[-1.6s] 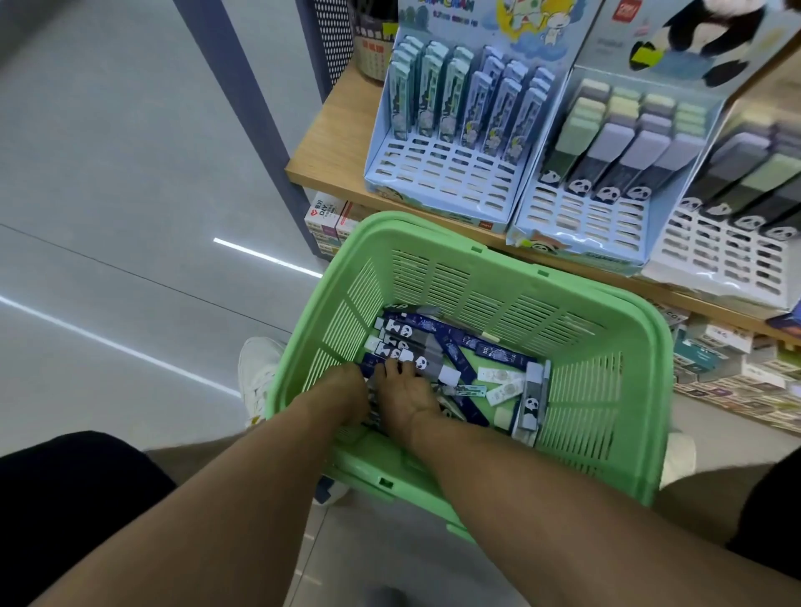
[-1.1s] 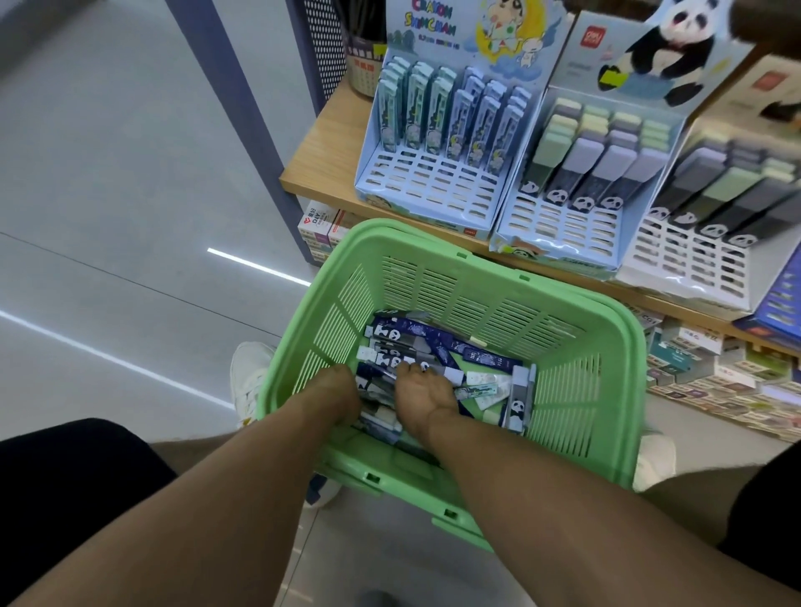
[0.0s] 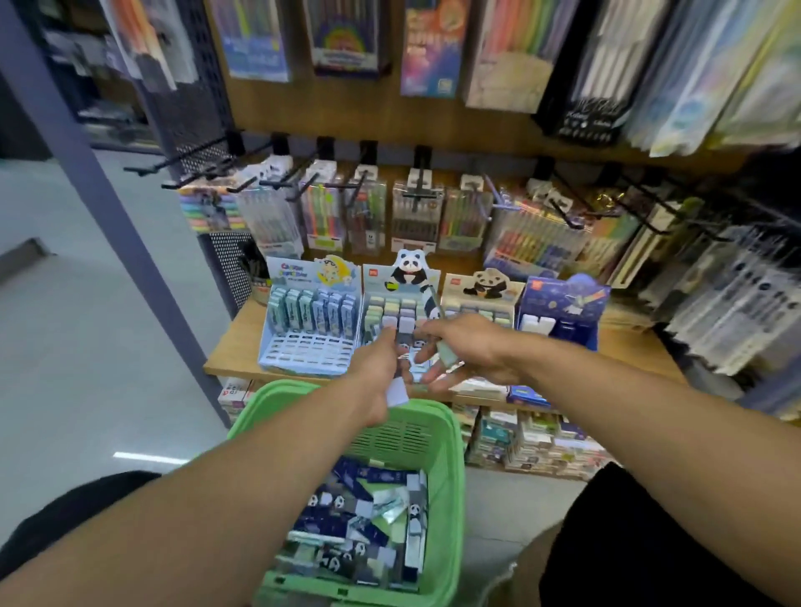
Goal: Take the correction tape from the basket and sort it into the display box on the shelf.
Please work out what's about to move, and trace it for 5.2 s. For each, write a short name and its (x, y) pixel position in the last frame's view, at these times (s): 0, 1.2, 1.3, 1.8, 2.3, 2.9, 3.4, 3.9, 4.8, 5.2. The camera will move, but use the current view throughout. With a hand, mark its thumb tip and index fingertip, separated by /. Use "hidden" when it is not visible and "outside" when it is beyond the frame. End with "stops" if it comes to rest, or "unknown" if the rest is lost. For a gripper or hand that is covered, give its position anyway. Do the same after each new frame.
green-capped panda correction tape: (446, 352) (425, 328) stops
lilac-capped panda correction tape: (397, 386) (377, 358) (376, 357) (380, 355) (384, 345) (410, 332) (460, 329) (448, 330) hidden hidden
blue cartoon correction tape: hidden hidden hidden hidden hidden (378, 347) (399, 352) (402, 355) (387, 341) (357, 312)
lilac-capped panda correction tape: hidden hidden hidden hidden hidden (377, 368) (389, 369) (388, 371) (370, 348) (345, 356)
left hand: (394, 325)/(413, 353) (388, 323)/(399, 344) (386, 323)/(397, 342) (391, 320)/(401, 341) (389, 320)/(395, 329) (377, 329)/(383, 334) (401, 341)/(407, 346) (402, 343)/(406, 346) (377, 326)/(383, 329) (341, 331)/(354, 336)
right hand: (416, 325)/(415, 346) (433, 318)/(429, 324) (430, 319)/(421, 321) (428, 317)/(433, 318) (422, 311)/(422, 318) (426, 347)/(426, 338) (467, 326)/(471, 324) (461, 326)/(461, 327) (394, 351)/(376, 331) (364, 306)/(360, 293)

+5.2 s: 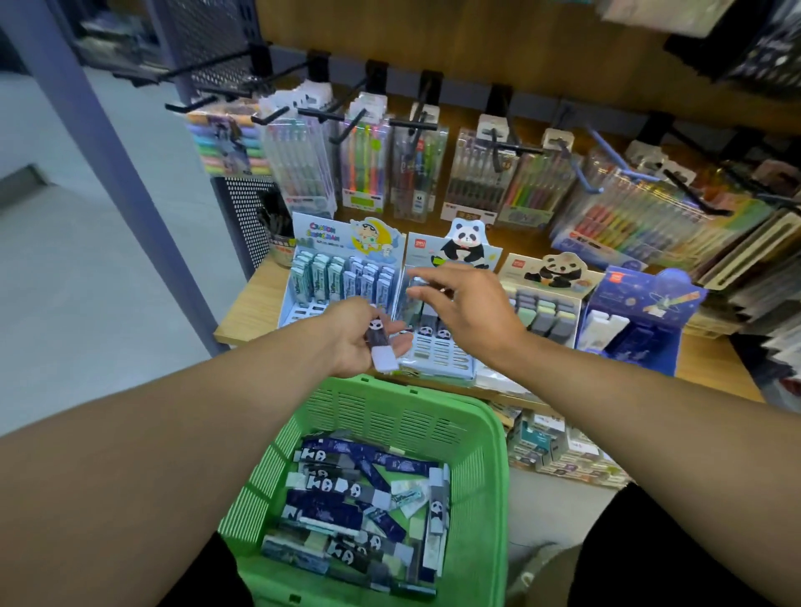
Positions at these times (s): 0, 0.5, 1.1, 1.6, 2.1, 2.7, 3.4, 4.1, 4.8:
blue cartoon correction tape: (403, 295) (365, 287) (350, 289) (347, 290) stops
lilac-capped panda correction tape: (380, 344) (335, 351) (331, 351) (333, 348) (332, 343) (331, 302) (432, 296) (528, 327) (519, 327)
left hand: (378, 314)/(393, 321) (328, 316)/(326, 313) (324, 316)/(320, 315) (323, 316)/(328, 315) (321, 315)/(319, 306) (325, 304)/(328, 300) (424, 308)/(418, 311) (448, 400)/(441, 356) (447, 404)/(442, 363)
right hand: (413, 288)/(408, 271) (364, 276)/(370, 273) (352, 280)/(357, 279) (346, 276)/(351, 276) (349, 282)/(346, 286) (331, 303)/(337, 301) (448, 280)/(449, 273) (537, 322)/(539, 316) (536, 311)/(526, 309)

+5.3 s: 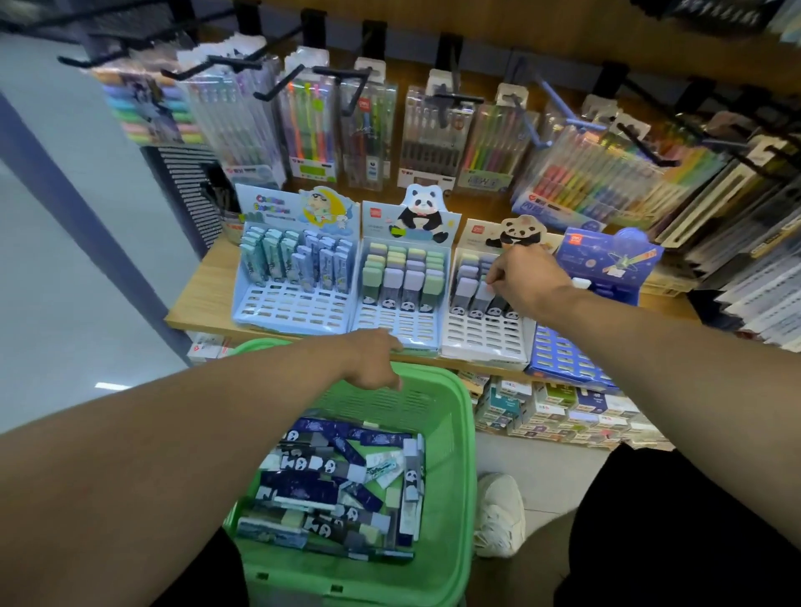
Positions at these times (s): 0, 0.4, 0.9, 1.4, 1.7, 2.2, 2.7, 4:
navy correction tape: hidden hidden hidden hidden hidden (354, 399) (447, 405) (514, 313)
white correction tape: hidden hidden hidden hidden hidden (347, 419) (432, 417) (491, 297)
left hand: (405, 380)/(401, 339) (313, 445)/(318, 424) (222, 515)/(238, 494) (223, 523)/(244, 501) (222, 521)/(235, 497) (349, 330)/(368, 361) (414, 323)/(418, 347) (505, 294)/(500, 305)
right hand: (498, 284)/(489, 288) (372, 372)/(364, 379) (305, 516)/(295, 469) (303, 513)/(299, 486) (310, 507)/(306, 479) (310, 378)/(315, 381) (403, 350)/(425, 381) (489, 242)/(471, 274)

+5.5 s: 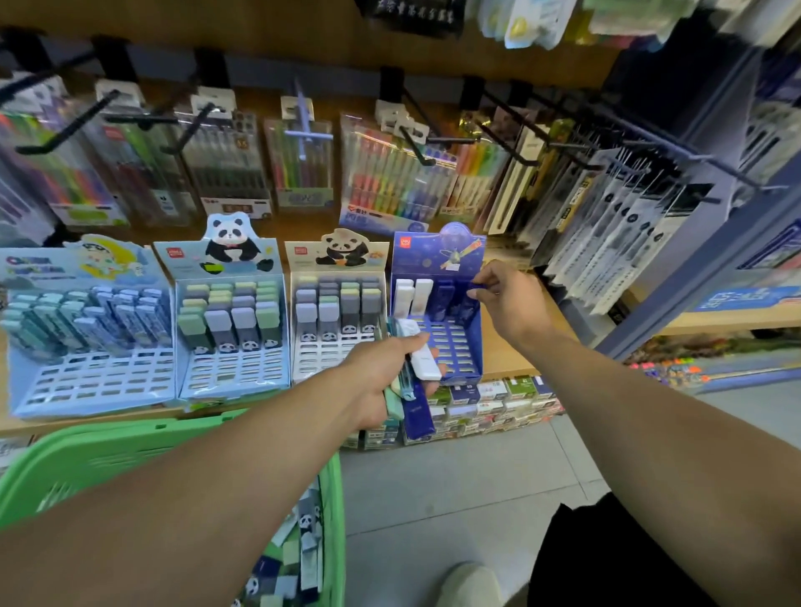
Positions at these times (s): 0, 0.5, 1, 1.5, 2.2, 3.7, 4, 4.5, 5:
white correction tape: (419, 350) (400, 339) (403, 337) (403, 334) (386, 320) (423, 304) (422, 302) (421, 299) (420, 295)
teal cartoon correction tape: (403, 369) (384, 357) (387, 355) (385, 351) (371, 341) (363, 334) (368, 327) (354, 312) (244, 305)
navy correction tape: (417, 411) (400, 401) (404, 397) (403, 395) (392, 379) (378, 369) (373, 364) (356, 355) (232, 364)
cream-capped panda correction tape: hidden hidden hidden hidden hidden (351, 346) (347, 345) (328, 333) (197, 349)
green-capped panda correction tape: (393, 402) (377, 398) (378, 394) (376, 391) (366, 376) (353, 369) (349, 369) (333, 364) (210, 385)
left hand: (431, 338)/(433, 352) (409, 343)/(416, 346) (413, 344)/(417, 345) (415, 340)/(416, 340) (400, 324)/(405, 330) (362, 316)/(377, 323) (368, 316)/(378, 321) (353, 304)/(356, 307) (220, 318)/(218, 318)
right hand: (475, 290)/(478, 288) (467, 291)/(473, 290) (466, 294)/(469, 294) (475, 284)/(468, 280) (392, 290)/(409, 316) (437, 288)/(430, 288) (438, 287)/(436, 287) (383, 280)/(394, 297) (266, 318)/(265, 304)

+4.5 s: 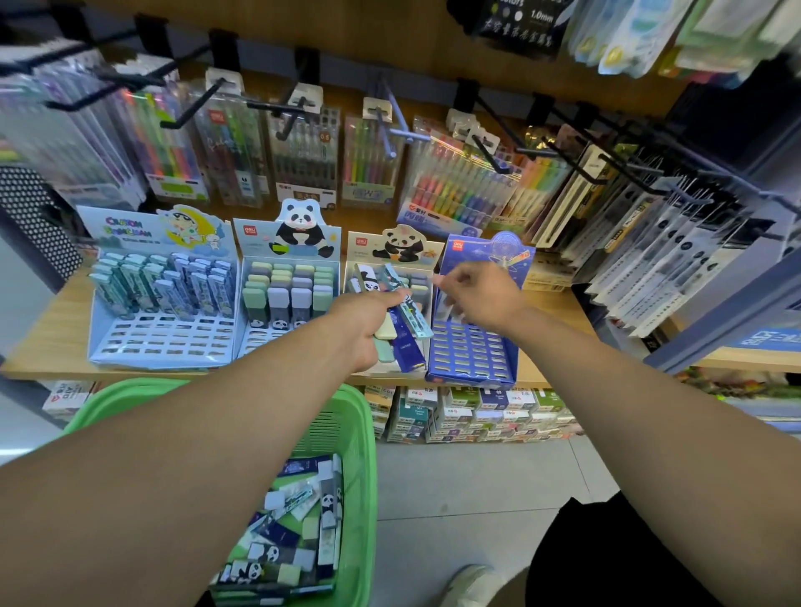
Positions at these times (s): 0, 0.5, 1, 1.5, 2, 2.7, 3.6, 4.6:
teal cartoon correction tape: (408, 304) (313, 284) (209, 263) (166, 249) (169, 250) (127, 287) stops
navy correction tape: (405, 344) (295, 337) (187, 371) (179, 355) (156, 380) (141, 394) (134, 403) (133, 406)
cream-capped panda correction tape: (382, 320) (266, 319) (211, 334) (161, 347) (139, 372) (124, 386) (116, 393) (115, 396)
green-capped panda correction tape: (383, 350) (273, 353) hidden hidden hidden hidden hidden hidden
left hand: (410, 296)/(410, 300) (289, 293)/(288, 293) (175, 329)/(184, 327) (173, 306)/(181, 312) (147, 334)/(147, 332) (146, 358)/(138, 357) (132, 363)/(129, 358) (133, 364)/(125, 359)
right hand: (437, 278)/(444, 295) (333, 298)/(330, 286) (238, 251)/(244, 248) (172, 225)/(175, 219) (166, 223)/(161, 214) (127, 270)/(125, 259) (120, 270)/(117, 262) (126, 267)/(123, 259)

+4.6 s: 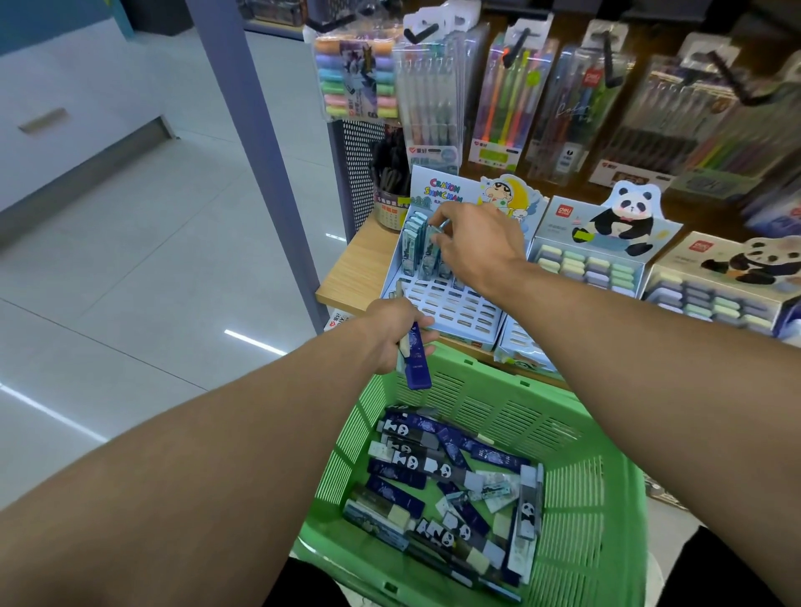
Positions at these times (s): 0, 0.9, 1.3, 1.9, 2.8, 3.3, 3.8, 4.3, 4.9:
navy correction tape: (416, 358) (416, 342) (508, 318) outside outside outside outside hidden hidden
cream-capped panda correction tape: (404, 344) (403, 329) (486, 296) (773, 390) (791, 382) outside (769, 343) (760, 329) (744, 342)
green-capped panda correction tape: hidden hidden (482, 318) (758, 411) (742, 410) (746, 407) (718, 378) (670, 355) (665, 350)
left hand: (421, 320)/(419, 314) (415, 304)/(419, 303) (485, 267)/(495, 264) (775, 358)/outside outside outside (770, 337)/(776, 339) (655, 319)/(655, 304) (668, 324)/(679, 325)
right hand: (439, 229)/(434, 220) (442, 239)/(438, 234) (504, 290)/(522, 311) outside outside outside outside outside (755, 332)/(765, 331)

